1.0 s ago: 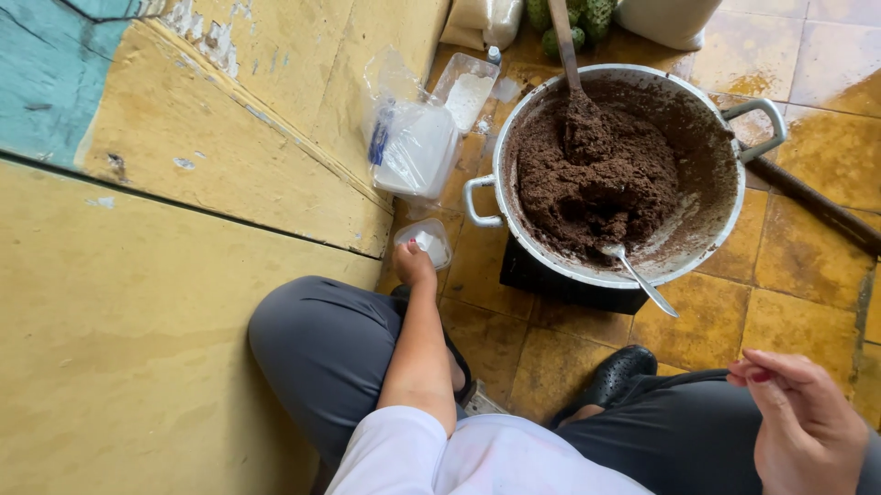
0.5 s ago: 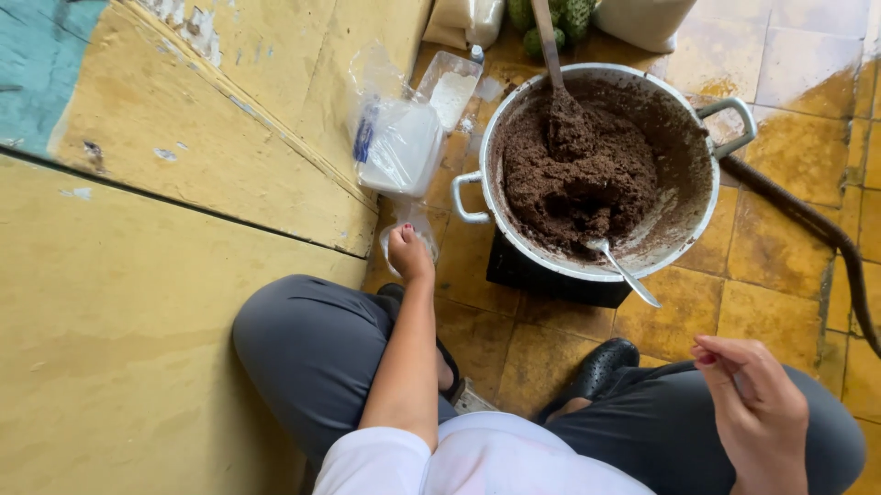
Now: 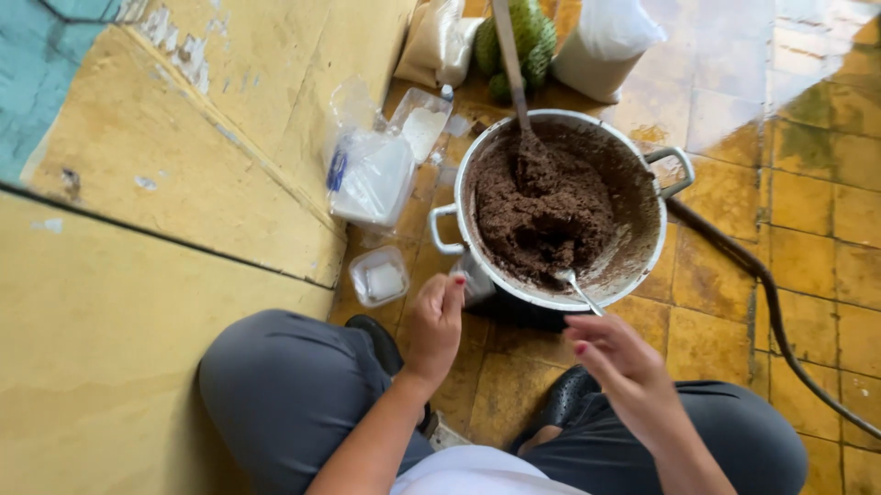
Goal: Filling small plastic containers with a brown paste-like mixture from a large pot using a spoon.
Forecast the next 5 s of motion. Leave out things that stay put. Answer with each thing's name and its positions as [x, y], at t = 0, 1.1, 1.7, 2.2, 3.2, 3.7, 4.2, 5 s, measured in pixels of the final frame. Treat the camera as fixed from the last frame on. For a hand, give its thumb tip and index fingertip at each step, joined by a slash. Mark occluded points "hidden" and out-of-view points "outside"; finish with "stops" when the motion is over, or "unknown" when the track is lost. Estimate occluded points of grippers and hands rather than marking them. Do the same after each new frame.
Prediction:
metal spoon: [580, 292] [580, 292] [580, 292] [580, 292] [587, 272] [592, 217] [639, 217] [563, 243]
small clear plastic sheet: [471, 279] [513, 311] [532, 324] [518, 340] [501, 307] stops
small clear plastic sheet: hidden [517, 272] [257, 356] [231, 352] stops
left hand: [459, 279]/[455, 309] [506, 300]/[502, 307] [529, 317]/[520, 290] [510, 320]/[520, 306] [484, 305]/[494, 294] stops
right hand: [581, 350]/[570, 321] [533, 282]/[529, 272] [251, 353]/[246, 314] [477, 255]/[470, 231] [619, 288]/[606, 279] [606, 231]/[597, 220] [656, 229]/[642, 223] [576, 254]/[563, 245]

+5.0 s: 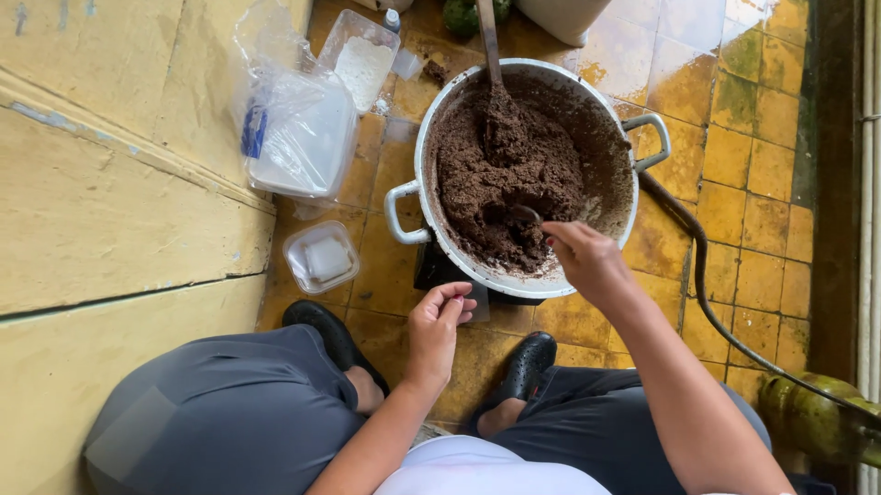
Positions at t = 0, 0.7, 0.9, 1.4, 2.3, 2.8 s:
small clear plastic sheet: [475, 304] [477, 306] [478, 306] [477, 304] [481, 302] [462, 284]
left hand: [459, 299]/[469, 286] [460, 300]/[471, 287] [461, 300]/[471, 287] [460, 300]/[469, 286] [462, 298]/[473, 283] [446, 285]/[453, 267]
right hand: [558, 242]/[543, 231] [540, 237]/[529, 230] [550, 231]/[538, 226] [556, 232]/[544, 227] [558, 229]/[546, 223] [549, 233]/[538, 227]

